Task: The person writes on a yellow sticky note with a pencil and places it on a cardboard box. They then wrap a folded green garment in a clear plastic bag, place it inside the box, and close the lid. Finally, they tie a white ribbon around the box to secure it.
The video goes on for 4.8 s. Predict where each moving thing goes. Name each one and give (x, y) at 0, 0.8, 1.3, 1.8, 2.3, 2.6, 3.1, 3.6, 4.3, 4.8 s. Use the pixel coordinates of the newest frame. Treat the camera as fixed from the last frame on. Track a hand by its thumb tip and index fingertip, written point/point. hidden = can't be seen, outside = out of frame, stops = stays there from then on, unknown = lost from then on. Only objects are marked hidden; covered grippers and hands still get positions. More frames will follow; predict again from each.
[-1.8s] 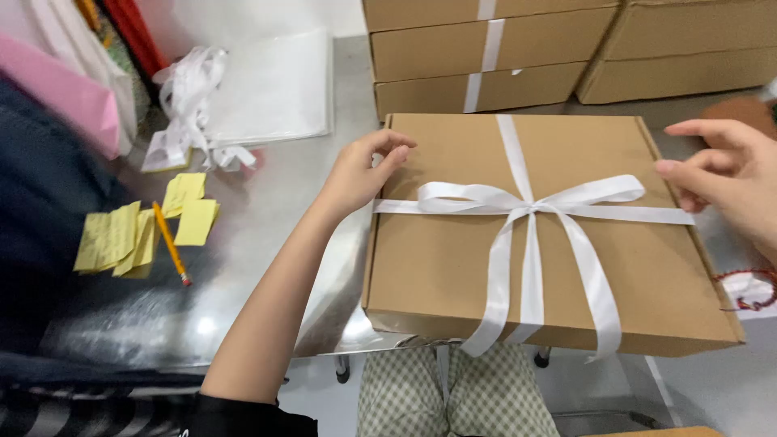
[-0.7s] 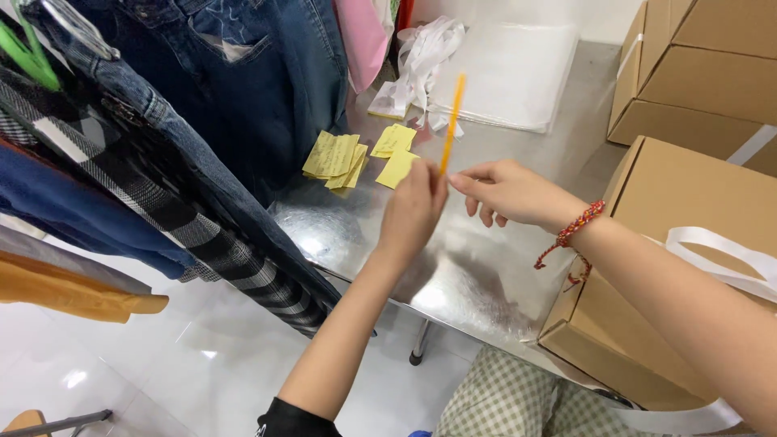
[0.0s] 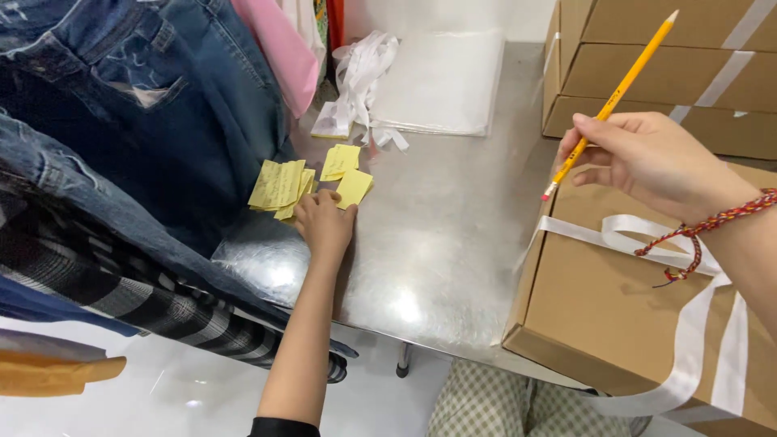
yellow pencil: (611, 104) outside outside outside outside outside outside outside outside outside
yellow sticky note pad: (353, 188) (527, 114) outside outside outside outside outside outside outside outside
single yellow sticky note: (353, 188) (527, 114) outside outside outside outside outside outside outside outside
left hand: (353, 208)/(333, 197) (490, 125)/(506, 97) outside (695, 175)/(675, 162) (698, 174)/(693, 171) (737, 173)/(734, 166) (759, 202)/outside (747, 203)/(771, 200) (749, 204)/(772, 197) (760, 206)/(770, 197)
right hand: (575, 119)/(567, 155) outside outside outside outside outside outside outside outside outside

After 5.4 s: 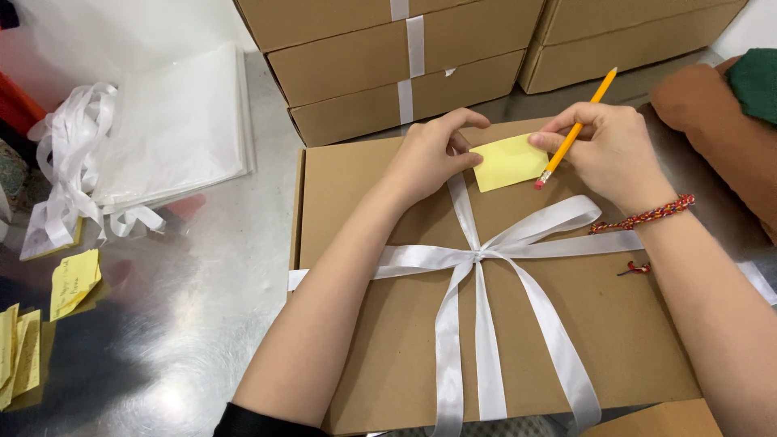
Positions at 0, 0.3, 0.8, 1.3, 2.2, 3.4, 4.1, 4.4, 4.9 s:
yellow pencil: (575, 129) (570, 135) (639, 98) (610, 118) (583, 102) (586, 98) (587, 96) stops
left hand: (476, 160)/(488, 131) (472, 164)/(484, 156) (490, 191)/(486, 157) (496, 186)/(480, 157) (495, 185)/(474, 155) (491, 186)/(480, 157) stops
right hand: (531, 140)/(542, 141) (540, 139)/(537, 138) (653, 58)/(567, 77) (557, 117)/(532, 112) (499, 159)/(490, 147) (507, 157)/(498, 146) (516, 155)/(504, 145) (519, 151)/(509, 140) (522, 151)/(511, 143)

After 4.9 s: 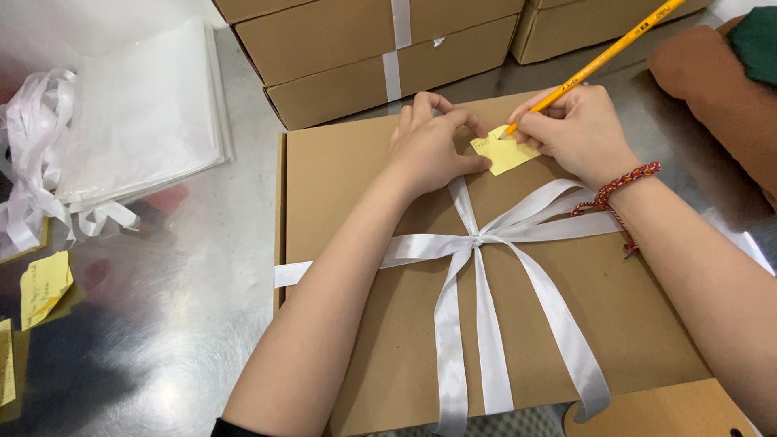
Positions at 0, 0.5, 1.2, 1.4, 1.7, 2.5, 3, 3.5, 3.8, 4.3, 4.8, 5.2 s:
yellow pencil: (595, 64) (596, 65) (598, 66) (599, 66) (602, 65) (660, 67) (664, 73) (600, 74) (596, 76) (596, 77) (685, 70) (693, 76)
left hand: (488, 164)/(480, 139) (486, 164)/(484, 138) (487, 164)/(485, 138) (487, 164)/(486, 138) (486, 164)/(486, 137) (489, 162)/(485, 137) (490, 163)/(485, 136) (468, 150)/(479, 137) (461, 142)/(481, 138) (463, 143)/(481, 140) (468, 145)/(487, 137) (461, 141)/(485, 139)
right hand: (519, 127)/(507, 118) (526, 121)/(515, 125) (531, 118)/(519, 122) (534, 117)/(522, 122) (536, 117)/(525, 123) (550, 75)/(545, 81) (543, 94)/(538, 89) (511, 145)/(500, 134) (509, 147)/(497, 137) (513, 144)/(502, 133) (579, 81)/(573, 81) (604, 61)/(600, 59)

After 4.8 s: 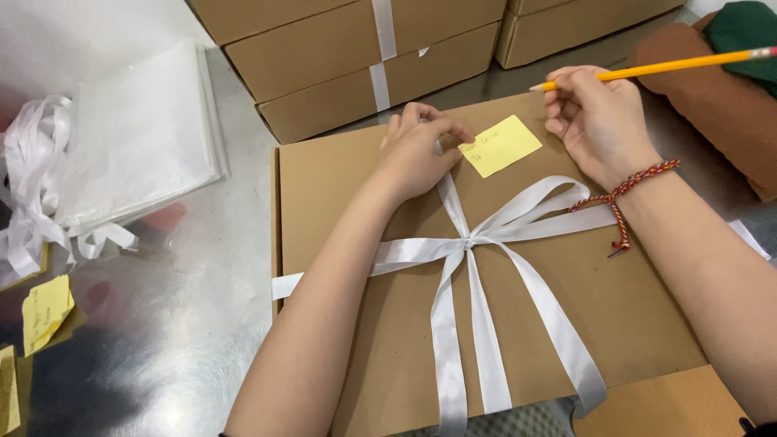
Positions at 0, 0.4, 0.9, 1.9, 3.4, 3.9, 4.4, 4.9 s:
yellow pencil: (656, 68) (664, 73) (621, 67) (601, 68) (584, 72) stops
right hand: (556, 82)/(550, 83) (579, 63)/(575, 60) (518, 119)/(512, 116) (508, 138)/(501, 127) (511, 140)/(495, 131) (513, 140)/(499, 132) (519, 139)/(504, 134) (522, 135)/(509, 129)

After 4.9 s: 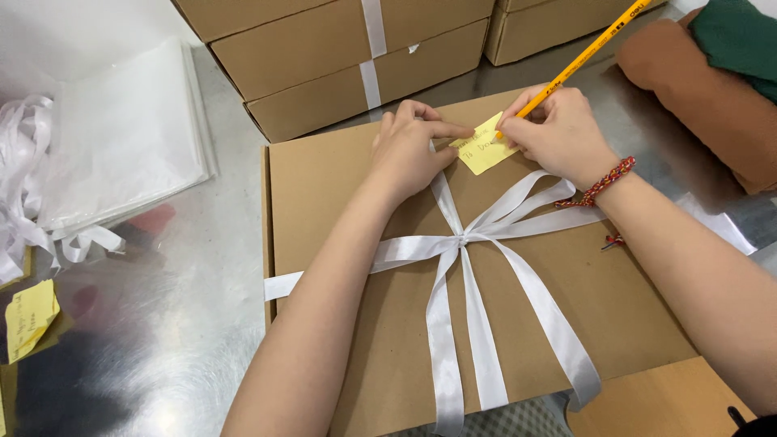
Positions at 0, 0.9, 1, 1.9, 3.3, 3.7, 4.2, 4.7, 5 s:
yellow pencil: (577, 64) (584, 64) (585, 62) (584, 62) (541, 125) (543, 129) (543, 134) (621, 75) (660, 41)
yellow sticky note pad: (484, 147) (489, 143) (488, 143) (489, 143) (503, 143) (505, 146) (504, 136) (506, 128) (468, 103)
single yellow sticky note: (484, 147) (488, 143) (488, 143) (489, 143) (500, 142) (502, 145) (503, 136) (504, 128) (468, 102)
left hand: (452, 152)/(469, 134) (452, 151)/(467, 133) (452, 152)/(466, 133) (452, 148)/(468, 124) (477, 163)/(475, 129) (478, 164)/(476, 130) (475, 157)/(489, 105) (472, 138)/(497, 102) (433, 112)/(452, 72)
right hand: (513, 130)/(500, 125) (515, 126)/(503, 123) (515, 127)/(503, 122) (517, 117)/(516, 124) (508, 110)/(514, 85) (505, 121)/(510, 98) (513, 113)/(521, 85) (546, 66)/(528, 63) (564, 29)/(523, 52)

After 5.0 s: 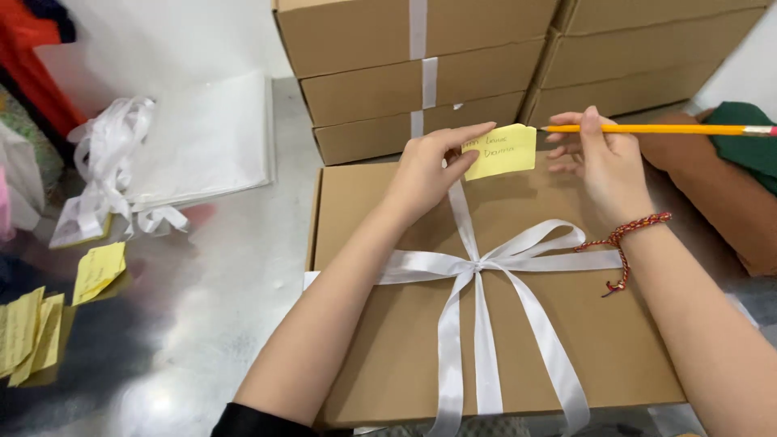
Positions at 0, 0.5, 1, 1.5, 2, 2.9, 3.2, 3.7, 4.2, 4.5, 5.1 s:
yellow pencil: (662, 129) (257, 122) (230, 277) (148, 268) stops
yellow sticky note pad: (500, 153) (179, 248) (2, 360) (129, 295) (245, 274) (237, 287) (221, 286) (110, 314) stops
single yellow sticky note: (500, 153) (218, 227) (71, 323) (168, 280) (269, 247) (279, 293) (254, 312) (278, 264) (436, 182) (520, 163) (509, 198)
left hand: (470, 156)/(490, 128) (188, 238)/(188, 202) (51, 338)/(25, 305) (145, 294)/(129, 270) (248, 260)/(248, 243) (247, 267)/(257, 265) (221, 270)/(228, 267) (110, 268)/(98, 268) (399, 197)/(375, 204) (488, 179)/(471, 184) (475, 208)/(462, 177)
right hand: (587, 108)/(552, 121) (296, 172)/(321, 192) (206, 295)/(228, 268) (137, 204)/(153, 211) (270, 252)/(268, 243) (281, 281)/(276, 288) (261, 293)/(258, 300) (280, 252)/(285, 252) (438, 170)/(440, 160) (525, 157)/(522, 151) (509, 192)/(513, 195)

